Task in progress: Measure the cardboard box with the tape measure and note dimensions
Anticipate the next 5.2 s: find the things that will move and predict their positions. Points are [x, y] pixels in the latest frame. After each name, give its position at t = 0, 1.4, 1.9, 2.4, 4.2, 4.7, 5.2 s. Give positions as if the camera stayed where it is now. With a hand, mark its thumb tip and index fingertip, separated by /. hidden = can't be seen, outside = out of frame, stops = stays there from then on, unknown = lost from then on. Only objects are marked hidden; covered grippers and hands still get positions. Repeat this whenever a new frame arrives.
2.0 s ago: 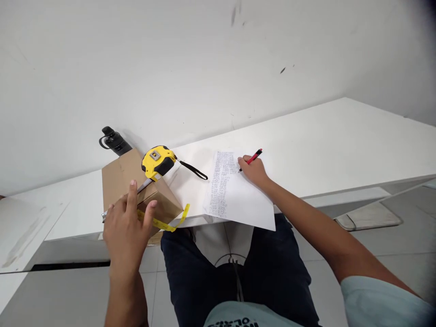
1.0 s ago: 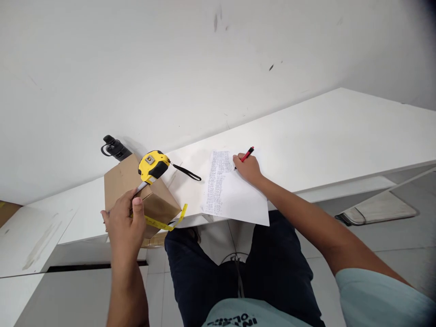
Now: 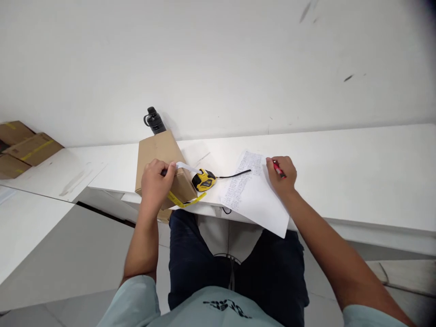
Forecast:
brown cardboard box: [164, 167] [164, 167] [164, 167] [164, 167] [177, 173] [179, 170] [181, 169]
yellow and black tape measure: [204, 180] [213, 159] [224, 167] [211, 214] [227, 160] [208, 165] [196, 167]
red and black pen: [278, 168] hidden hidden hidden [272, 162] stops
left hand: [172, 164]/[169, 175] [158, 199]/[161, 192] [223, 252]/[207, 201] [210, 256]/[204, 223] [145, 199]/[139, 187] [152, 197]/[147, 185] [155, 196]/[138, 180]
right hand: [269, 160]/[268, 165] [212, 164]/[214, 152] [207, 187]/[230, 176] [217, 247]/[252, 225] [233, 148]/[229, 128] [223, 154]/[211, 149] [209, 157]/[212, 149]

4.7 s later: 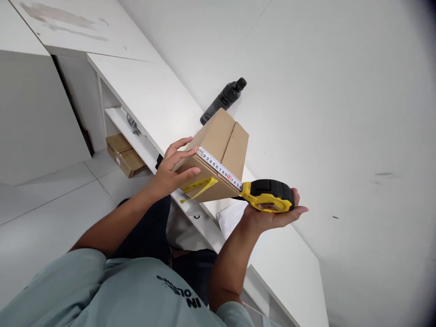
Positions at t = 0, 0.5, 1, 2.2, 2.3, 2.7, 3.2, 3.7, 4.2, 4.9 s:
brown cardboard box: [213, 156] [230, 161] [256, 187] [235, 185] [236, 185] [237, 181] stops
yellow and black tape measure: [269, 195] [303, 210] [357, 209] [308, 176] [310, 178] [312, 237] [305, 240] [309, 245] [296, 240] [301, 243]
left hand: [199, 170]/[198, 149] [207, 174]/[201, 137] [235, 216]/[251, 207] [237, 127]/[227, 132] [238, 128]/[226, 133] [238, 130]/[227, 126] [238, 128]/[227, 125] [239, 129]/[228, 128] [234, 128]/[229, 125] [232, 127]/[228, 119]
right hand: [309, 211]/[289, 190] [381, 248]/[346, 221] [419, 238]/[385, 213] [325, 179]/[316, 162] [329, 181]/[319, 162] [340, 259]/[328, 240] [328, 264]/[321, 246] [315, 262]/[329, 252] [297, 251]/[315, 246] [294, 249]/[330, 256]

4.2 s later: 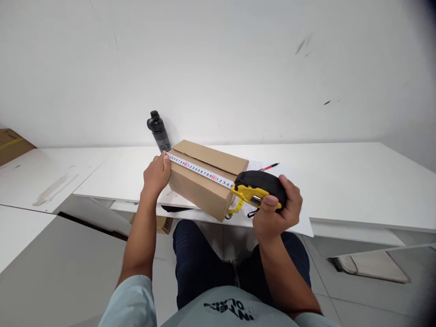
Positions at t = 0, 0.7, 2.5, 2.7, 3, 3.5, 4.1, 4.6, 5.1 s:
brown cardboard box: [206, 178] [206, 179] hidden [198, 207] [198, 207] [197, 195] [209, 189] [210, 189] [203, 169]
yellow and black tape measure: [259, 190] [258, 192] [247, 175] [250, 174] [245, 174] [270, 174] [280, 192] [252, 190] [232, 160]
right hand: [262, 199]/[278, 179] [258, 200]/[282, 181] [268, 165]/[258, 162] [271, 164]/[260, 162] [267, 162]/[256, 160] [297, 162]/[283, 160] [317, 192]/[299, 183] [273, 196]/[269, 183] [245, 163]/[242, 153]

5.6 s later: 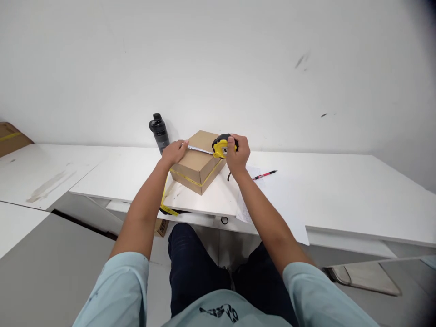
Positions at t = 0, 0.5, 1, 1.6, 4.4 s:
yellow and black tape measure: [223, 146] [214, 138] [215, 134] stops
red and black pen: [264, 174] [264, 174] [262, 173] [288, 181] [285, 178]
right hand: [231, 138]/[228, 135] [222, 130]/[217, 126] [269, 167]/[266, 164] [268, 171]/[265, 181] [265, 177]/[276, 185]

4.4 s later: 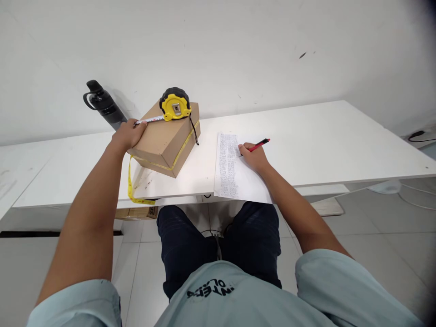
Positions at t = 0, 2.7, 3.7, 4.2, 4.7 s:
red and black pen: [256, 146] [257, 143] [259, 148] [249, 150] [233, 154]
left hand: [146, 121]/[138, 122] [145, 122]/[134, 124] [144, 123]/[130, 116] [144, 124]/[136, 120] [136, 126]/[140, 129]
right hand: [238, 147]/[249, 154] [244, 146]/[250, 153] [244, 143]/[247, 151] [252, 151]/[248, 146] [220, 122]/[221, 113]

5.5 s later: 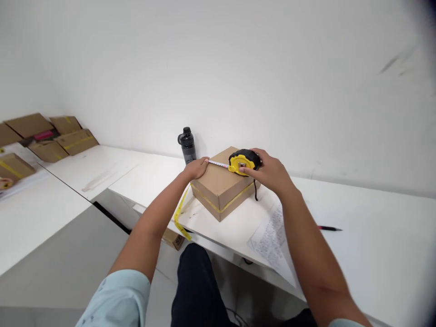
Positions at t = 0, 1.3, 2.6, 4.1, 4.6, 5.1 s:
brown cardboard box: [224, 183] [224, 183] [224, 183] [224, 183] [230, 183] [237, 182]
yellow and black tape measure: [245, 163] [253, 178] [255, 181] [269, 175] [281, 172] [274, 171]
right hand: [240, 168]/[248, 152] [255, 183]/[250, 165] [254, 186]/[253, 168] [261, 167]/[262, 155] [272, 160]/[283, 150] [267, 163]/[276, 154]

